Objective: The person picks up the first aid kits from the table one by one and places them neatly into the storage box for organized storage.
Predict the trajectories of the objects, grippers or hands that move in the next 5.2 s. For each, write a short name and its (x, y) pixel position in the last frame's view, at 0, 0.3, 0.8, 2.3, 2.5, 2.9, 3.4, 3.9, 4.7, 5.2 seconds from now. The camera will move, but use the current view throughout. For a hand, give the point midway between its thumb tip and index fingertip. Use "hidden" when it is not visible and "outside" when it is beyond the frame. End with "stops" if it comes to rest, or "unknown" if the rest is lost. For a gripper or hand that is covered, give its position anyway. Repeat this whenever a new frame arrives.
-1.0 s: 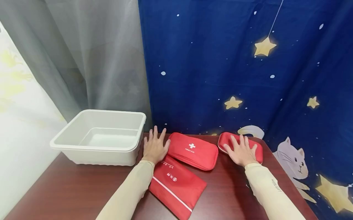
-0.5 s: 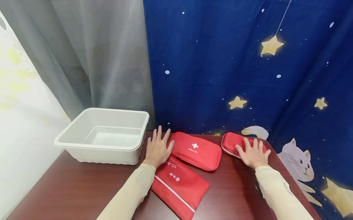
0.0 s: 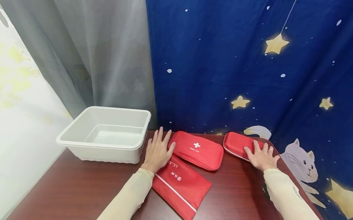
left hand: (169, 137) (168, 137) (165, 135) (110, 131) (106, 132) (97, 134) (86, 138) (89, 139) stops
right hand: (248, 145) (252, 146) (256, 146) (260, 146) (261, 148) (261, 148) (262, 153) stops

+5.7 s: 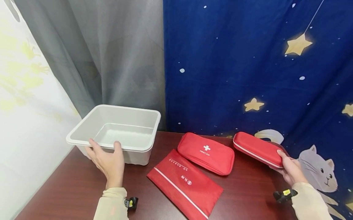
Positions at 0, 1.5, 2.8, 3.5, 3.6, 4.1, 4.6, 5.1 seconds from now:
plain red hard-shell zip case: (259, 150) (227, 138) (199, 130) (184, 125) (181, 125) (172, 123) (164, 123) (155, 124)
right hand: (278, 153) (245, 136) (217, 129) (203, 124) (201, 123) (192, 121) (185, 119) (175, 119)

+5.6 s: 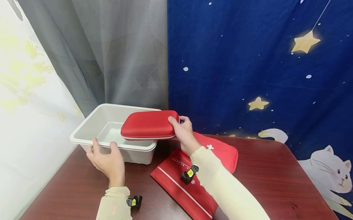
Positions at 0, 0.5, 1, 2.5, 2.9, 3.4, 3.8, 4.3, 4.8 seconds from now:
plain red hard-shell zip case: (150, 125) (143, 128) (145, 131) (129, 139) stops
right hand: (171, 118) (162, 118) (158, 120) (193, 129) (208, 133) (219, 138) (228, 141) (234, 143) (234, 147)

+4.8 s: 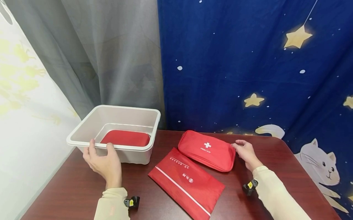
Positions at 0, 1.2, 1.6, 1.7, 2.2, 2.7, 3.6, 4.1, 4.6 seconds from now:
red first aid pouch with white cross: (207, 150) (207, 150) (206, 151) (206, 151) (206, 151) (206, 150) (206, 149) (207, 148) (206, 142)
right hand: (231, 144) (222, 153) (223, 153) (223, 154) (224, 153) (224, 149) (228, 147) (229, 147) (229, 143)

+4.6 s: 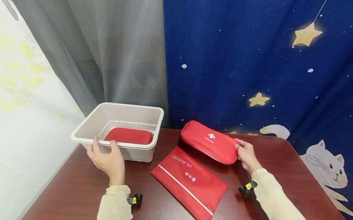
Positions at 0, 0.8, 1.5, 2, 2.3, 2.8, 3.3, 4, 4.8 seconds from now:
red first aid pouch with white cross: (210, 142) (206, 134) (200, 124) (191, 122) (182, 121) (170, 120) (160, 120) (149, 122) (139, 126)
right hand: (233, 143) (229, 134) (225, 126) (216, 122) (208, 120) (197, 117) (188, 115) (178, 112) (166, 112)

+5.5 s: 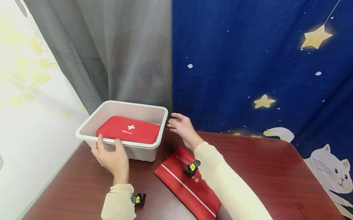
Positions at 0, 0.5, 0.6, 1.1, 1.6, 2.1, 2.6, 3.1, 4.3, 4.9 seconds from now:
right hand: (167, 117) (177, 124) (179, 126) (186, 134) (193, 142) (199, 148) (203, 154) (206, 161) (206, 177) (206, 185)

